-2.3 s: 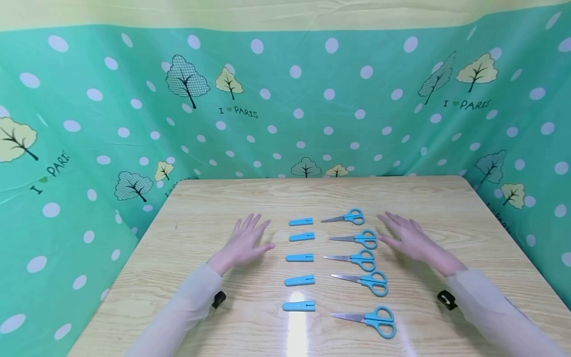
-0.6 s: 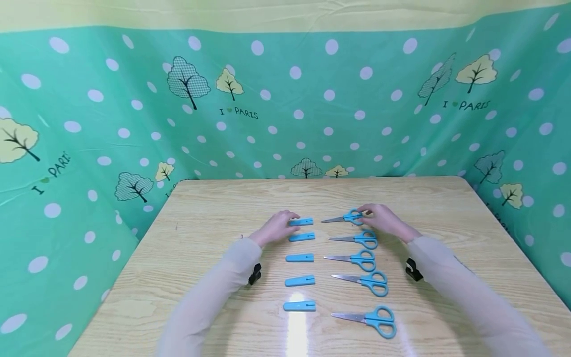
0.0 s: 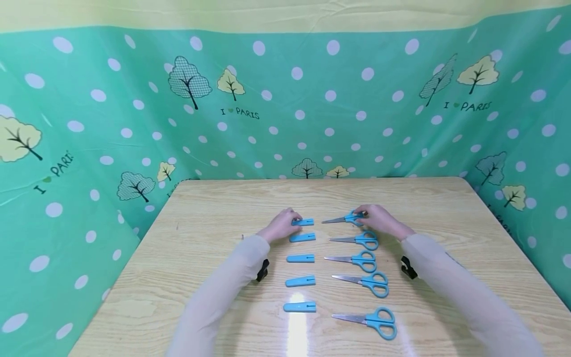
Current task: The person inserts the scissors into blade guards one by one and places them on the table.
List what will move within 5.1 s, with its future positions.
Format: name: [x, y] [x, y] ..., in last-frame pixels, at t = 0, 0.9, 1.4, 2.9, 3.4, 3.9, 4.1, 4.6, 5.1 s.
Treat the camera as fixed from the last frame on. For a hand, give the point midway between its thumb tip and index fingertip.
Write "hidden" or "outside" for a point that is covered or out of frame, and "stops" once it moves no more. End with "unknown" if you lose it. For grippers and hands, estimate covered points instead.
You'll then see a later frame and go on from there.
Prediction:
blue-handled scissors: [347, 218] [347, 219] [347, 219] [354, 225] [356, 232] [357, 238] [357, 242] [358, 248] [355, 250]
blue blade guard: [302, 223] [303, 224] [302, 223] [302, 226] [305, 232] [305, 238] [305, 240] [307, 247] [307, 251]
left hand: [299, 225] [300, 226] [300, 226] [298, 229] [302, 236] [302, 242] [300, 245] [302, 251] [305, 255]
right hand: [353, 218] [353, 218] [353, 219] [363, 227] [366, 235] [369, 244] [367, 246] [369, 252] [368, 253]

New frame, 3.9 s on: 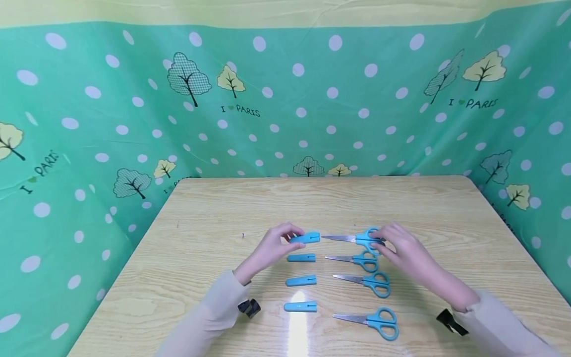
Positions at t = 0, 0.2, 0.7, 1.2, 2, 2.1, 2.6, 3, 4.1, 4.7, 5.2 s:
blue-handled scissors: [359, 239] [358, 243] [359, 249] [357, 252] [349, 258] [349, 258] [347, 259] [346, 259] [343, 264] [343, 263] [355, 258]
blue blade guard: [306, 238] [306, 241] [307, 248] [308, 252] [314, 258] [315, 258] [317, 259] [317, 261] [324, 264] [323, 263] [334, 258]
left hand: [303, 242] [301, 245] [303, 251] [305, 256] [310, 263] [311, 263] [313, 265] [313, 266] [319, 272] [319, 269] [310, 263]
right hand: [371, 245] [369, 247] [371, 254] [369, 255] [359, 262] [358, 262] [357, 264] [357, 265] [352, 269] [350, 267] [363, 263]

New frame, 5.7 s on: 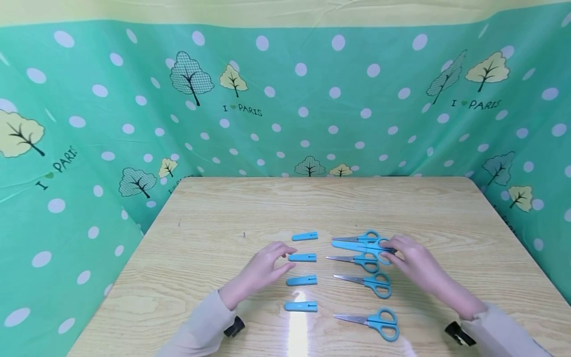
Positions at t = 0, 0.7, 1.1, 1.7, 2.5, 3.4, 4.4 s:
blue-handled scissors: [368, 248] [388, 239] [401, 234] [414, 230] [422, 229] stops
blue blade guard: [348, 245] [368, 234] [382, 228] [396, 221] [405, 220] stops
left hand: [293, 261] [279, 262] [270, 262] [260, 262] [252, 262] [253, 259] [270, 248]
right hand: [381, 255] [400, 246] [412, 240] [425, 235] [430, 234] [429, 236] [411, 234]

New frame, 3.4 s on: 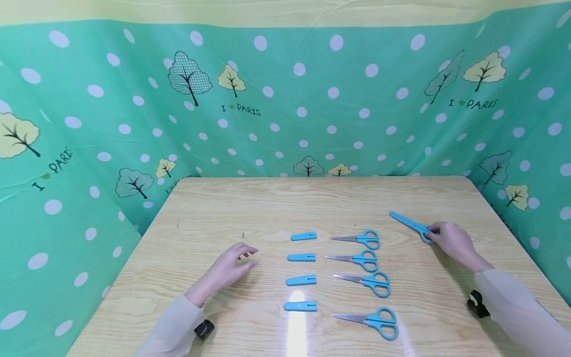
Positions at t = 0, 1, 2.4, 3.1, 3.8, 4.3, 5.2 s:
left hand: [253, 259] [270, 248] [296, 238] [302, 238] stops
right hand: [428, 235] [410, 233] [372, 239] [367, 240] stops

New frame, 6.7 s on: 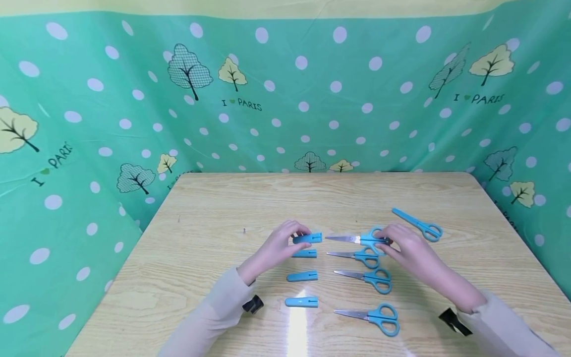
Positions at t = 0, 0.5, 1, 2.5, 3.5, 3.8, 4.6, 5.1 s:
blue-handled scissors: [362, 240] [362, 245] [361, 246] [354, 251] stops
blue blade guard: [309, 238] [310, 244] [310, 247] [318, 252] [321, 253] stops
left hand: [308, 242] [310, 248] [310, 251] [317, 256] [320, 259] stops
right hand: [374, 245] [375, 249] [374, 250] [364, 254] stops

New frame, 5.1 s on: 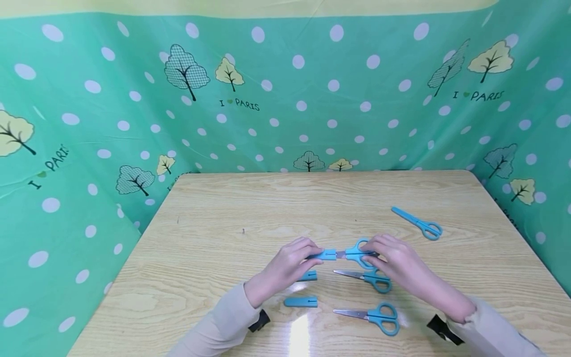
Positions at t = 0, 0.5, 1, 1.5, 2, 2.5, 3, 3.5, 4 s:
blue-handled scissors: [350, 254] [345, 256] [344, 257] [345, 259] [347, 255] [358, 248] [368, 241] [379, 234] [385, 230]
blue blade guard: [322, 255] [325, 256] [326, 257] [325, 259] [325, 255] [335, 246] [347, 237] [358, 230] [365, 225]
left hand: [321, 261] [324, 262] [327, 264] [328, 265] [326, 260] [311, 254] [300, 255] [287, 255] [276, 255]
right hand: [360, 258] [356, 260] [354, 262] [355, 264] [357, 260] [369, 253] [381, 246] [389, 240] [395, 235]

